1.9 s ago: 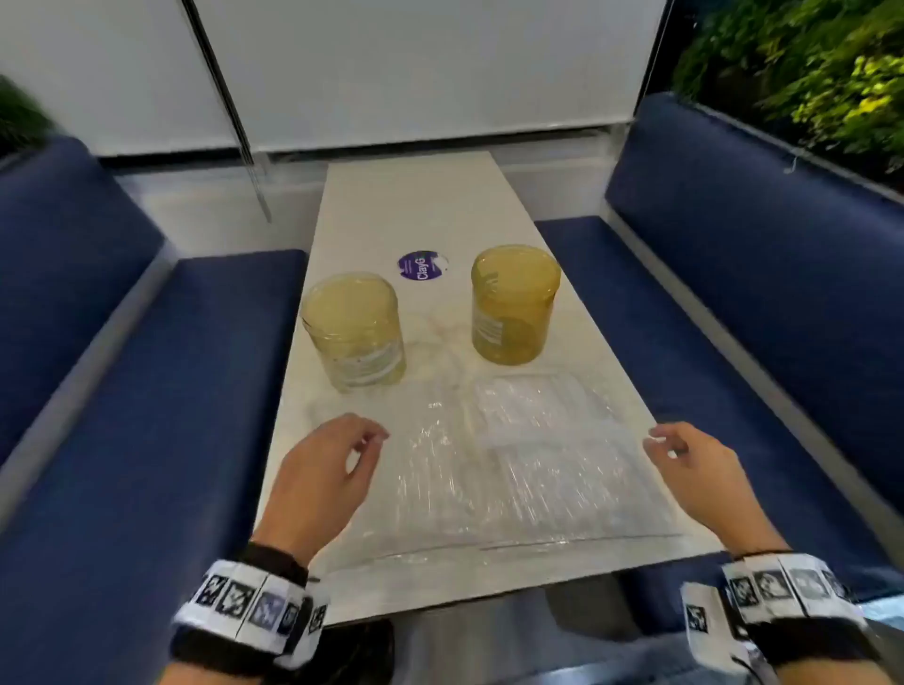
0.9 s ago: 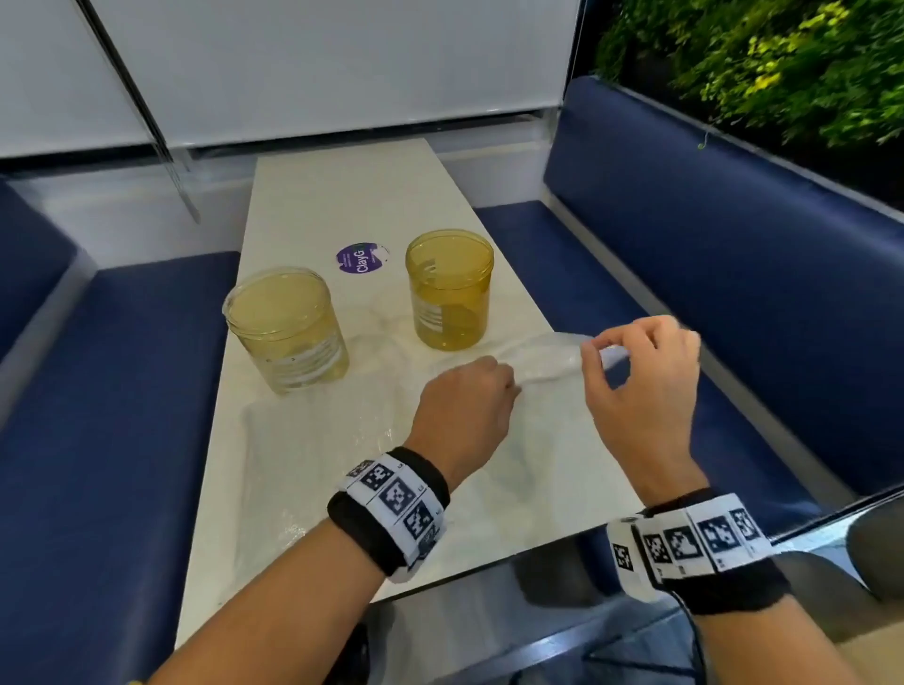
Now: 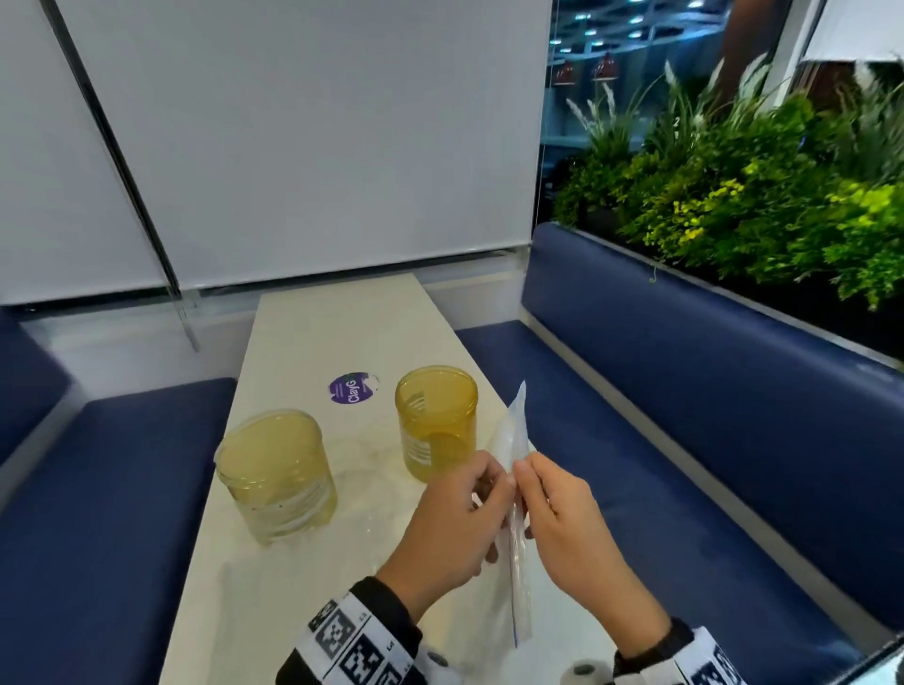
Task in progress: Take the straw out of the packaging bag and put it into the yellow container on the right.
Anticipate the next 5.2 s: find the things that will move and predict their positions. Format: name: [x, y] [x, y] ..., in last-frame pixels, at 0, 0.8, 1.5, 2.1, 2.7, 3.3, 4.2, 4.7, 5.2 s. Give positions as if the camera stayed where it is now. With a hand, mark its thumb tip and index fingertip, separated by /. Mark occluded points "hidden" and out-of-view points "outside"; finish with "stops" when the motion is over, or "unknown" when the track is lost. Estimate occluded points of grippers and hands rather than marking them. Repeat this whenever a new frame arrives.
clear zip packaging bag: [514, 516] [494, 535] [498, 553] [519, 539] [529, 545] [529, 554] [507, 542] [515, 543] [521, 550]
bunch of wrapped white straws: hidden hidden hidden hidden [497, 466] [486, 434] [448, 355] [426, 322] [421, 397]
left hand: [514, 471]/[513, 497] [460, 466]/[484, 469] [455, 485]/[478, 432] [477, 479]/[501, 430] [539, 502]/[510, 414] [509, 448]/[509, 455] [490, 460]/[474, 452] [471, 512]/[482, 478] [476, 524]/[489, 489]
right hand: [516, 463]/[511, 499] [527, 463]/[515, 467] [510, 444]/[508, 444] [508, 485]/[524, 466] [503, 420]/[513, 430] [471, 360]/[460, 368] [425, 310]/[458, 338] [404, 295]/[424, 308] [412, 387]/[445, 363]

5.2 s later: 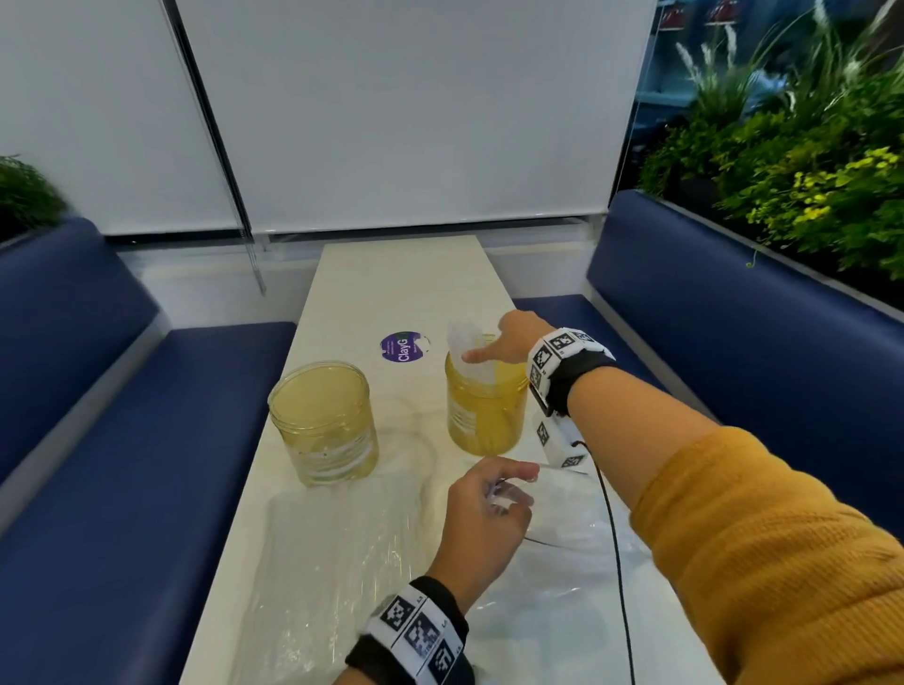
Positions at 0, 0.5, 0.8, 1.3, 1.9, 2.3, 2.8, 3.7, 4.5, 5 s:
clear zip packaging bag: [562, 544] [555, 544] [559, 533] [567, 534] [565, 527] [566, 528] [568, 518] [570, 518] [565, 539] [566, 530]
bunch of wrapped white straws: hidden hidden hidden [531, 460] [510, 403] [504, 384] [531, 260] [489, 354] hidden hidden
left hand: [518, 509]/[536, 476] [523, 477]/[547, 429] [512, 471]/[540, 407] [559, 498]/[544, 413] [537, 412]/[531, 406] [539, 432]/[538, 432] [522, 479]/[521, 452] [511, 483]/[528, 457] [521, 481]/[536, 418] [539, 495]/[531, 422]
right hand: [465, 357]/[502, 335] [538, 420]/[551, 442] [544, 505]/[565, 483] [537, 458]/[543, 448] [471, 385]/[505, 348] [485, 397]/[510, 406] [514, 208]/[546, 241] [490, 375]/[524, 358] [544, 493]/[538, 477] [535, 475]/[539, 470]

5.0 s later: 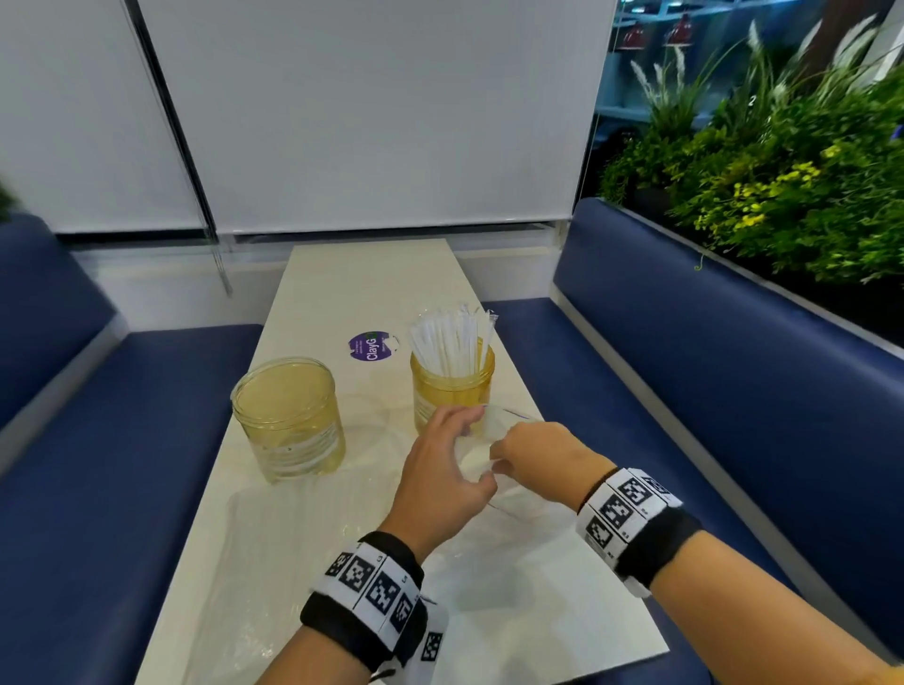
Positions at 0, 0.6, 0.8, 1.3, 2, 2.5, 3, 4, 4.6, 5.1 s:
clear zip packaging bag: [520, 508] [525, 505] [513, 505] [524, 503] [508, 489] [502, 491] [514, 491] [519, 516] [537, 525] [516, 519]
bunch of wrapped white straws: [477, 459] [478, 412] [464, 387] [460, 330] [473, 282] [446, 344] hidden hidden hidden hidden
bunch of wrapped white straws: hidden hidden hidden hidden hidden hidden hidden hidden [496, 455] [467, 421]
left hand: [495, 477]/[487, 409] [499, 412]/[493, 430] [477, 416]/[482, 428] [483, 417]/[471, 428] [449, 430]/[443, 434] [453, 441]/[447, 446] [464, 446]/[462, 437] [473, 468]/[484, 404] [543, 485]/[498, 422] [488, 425]/[482, 436]
right hand: [494, 461]/[499, 457] [430, 349]/[473, 375] [429, 352]/[445, 347] [438, 267]/[460, 299] [466, 211]/[482, 247] [430, 348]/[455, 308] [433, 324]/[421, 306] [497, 473]/[511, 476] [490, 401]/[512, 417] [454, 344]/[448, 370]

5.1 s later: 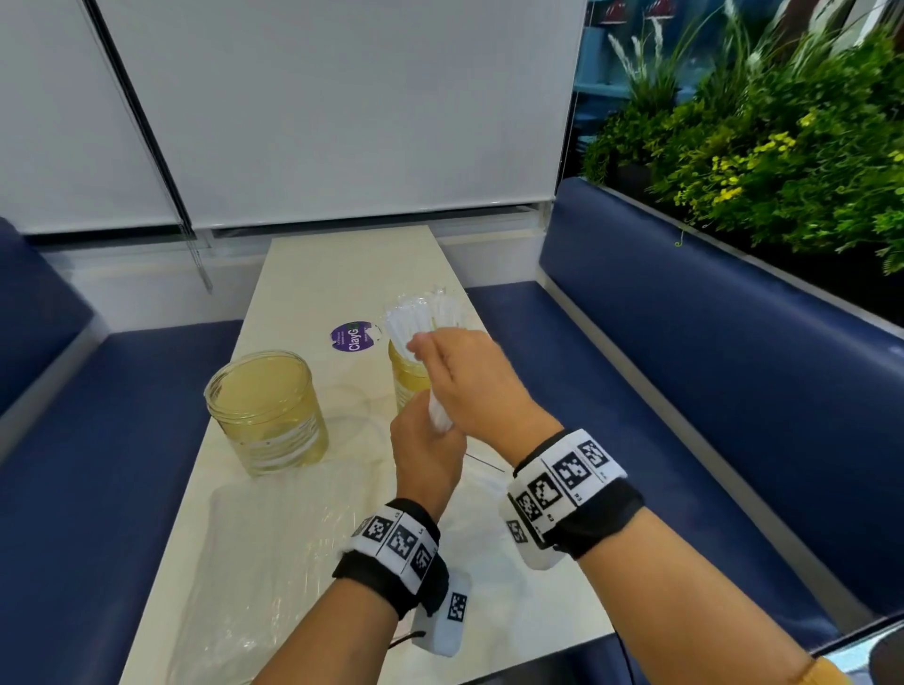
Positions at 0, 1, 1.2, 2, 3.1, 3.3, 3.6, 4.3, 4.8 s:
clear zip packaging bag: [492, 501] [496, 494] [503, 490] [486, 491] [498, 502] [495, 500] [500, 481] [514, 481] [488, 482]
bunch of wrapped white straws: [439, 407] [424, 297] [430, 240] [421, 332] hidden hidden hidden hidden hidden
bunch of wrapped white straws: hidden hidden hidden hidden hidden hidden hidden [465, 423] [435, 386]
left hand: [463, 410]/[456, 420] [461, 434]/[450, 422] [463, 453]/[457, 438] [452, 447]/[447, 433] [448, 449]/[471, 400] [445, 449]/[466, 399] [471, 449]/[463, 397] [499, 436]/[471, 413] [447, 404]/[449, 412]
right hand: [421, 329]/[418, 356] [405, 207]/[431, 238] [422, 157]/[441, 197] [404, 316]/[426, 268] [482, 482]/[482, 465] [477, 481]/[482, 472] [468, 454]/[486, 450] [434, 388]/[472, 382] [397, 340]/[415, 339]

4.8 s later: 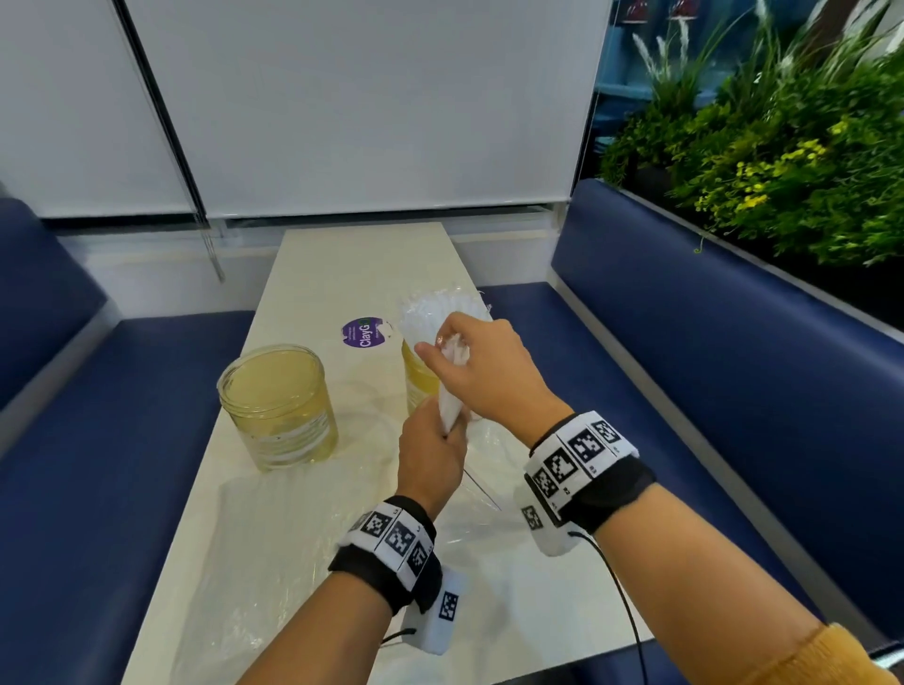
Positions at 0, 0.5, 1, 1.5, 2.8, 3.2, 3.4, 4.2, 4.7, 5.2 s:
clear zip packaging bag: [501, 487] [506, 470] [507, 473] [510, 463] [531, 519] [523, 503] [506, 500] [509, 496] [510, 491] [515, 489]
bunch of wrapped white straws: [452, 388] [462, 299] [450, 309] hidden hidden hidden hidden hidden hidden hidden
bunch of wrapped white straws: hidden hidden hidden hidden [510, 440] [478, 389] [455, 386] [463, 203] [450, 304] [447, 307]
left hand: [462, 407]/[464, 415] [466, 432]/[455, 421] [469, 435]/[460, 418] [468, 443]/[463, 408] [526, 494]/[496, 437] [485, 420]/[473, 442] [471, 414]/[462, 437] [480, 463]/[471, 443] [473, 459]/[467, 436] [475, 455]/[468, 435]
right hand: [417, 341]/[434, 340] [472, 189]/[489, 231] [437, 244]/[450, 264] [461, 300]/[475, 288] [519, 434]/[513, 426] [429, 299]/[476, 334] [416, 299]/[423, 338] [449, 141]/[462, 186] [432, 293]/[454, 299] [430, 285]/[441, 264]

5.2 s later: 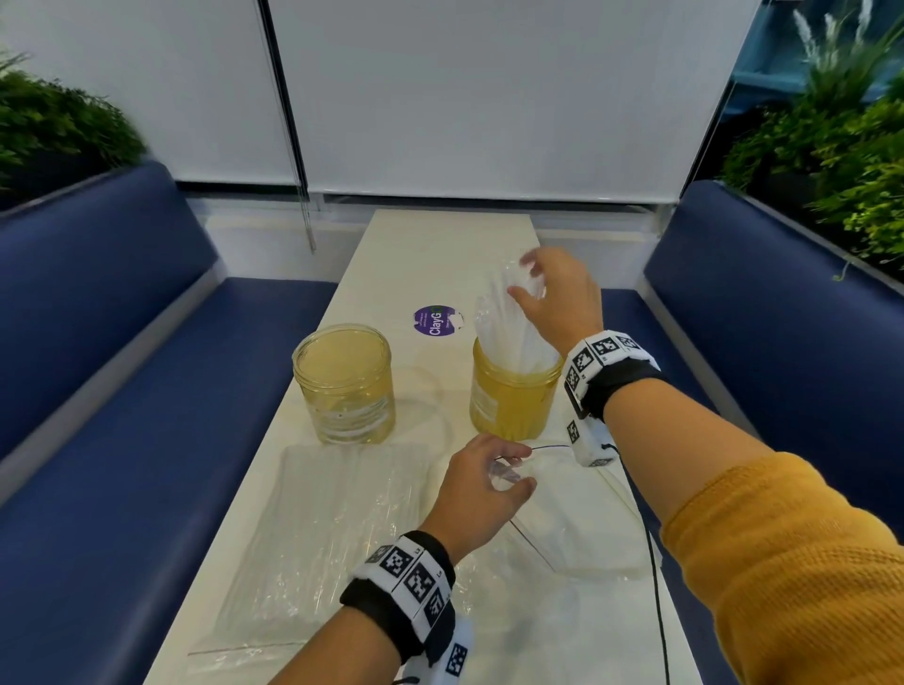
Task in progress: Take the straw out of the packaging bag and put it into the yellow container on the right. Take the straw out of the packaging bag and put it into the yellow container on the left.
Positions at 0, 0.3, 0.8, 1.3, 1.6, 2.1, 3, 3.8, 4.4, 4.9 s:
clear zip packaging bag: [572, 523] [563, 521] [551, 506] [550, 508] [550, 508] [560, 510] [567, 531] [533, 546] stops
clear zip bag of transparent straws: [328, 544] [328, 544] [328, 544] [328, 544] [328, 544] [328, 544] [328, 544] [328, 544] [287, 545] [248, 503]
left hand: [532, 475]/[528, 452] [527, 476]/[523, 454] [515, 469]/[510, 447] [513, 473]/[508, 452] [514, 470]/[511, 449] [521, 466]/[520, 446] [506, 448]/[515, 420] [352, 521]/[349, 491] [275, 546]/[276, 499] [285, 463]/[276, 430]
right hand: [511, 285]/[525, 264] [505, 251]/[514, 267] [477, 319]/[519, 273] [483, 316]/[501, 297] [478, 297]/[493, 279] [507, 301]/[516, 272] [600, 472]/[615, 481] [384, 518]/[397, 492] [373, 508]/[406, 493] [325, 493]/[371, 429]

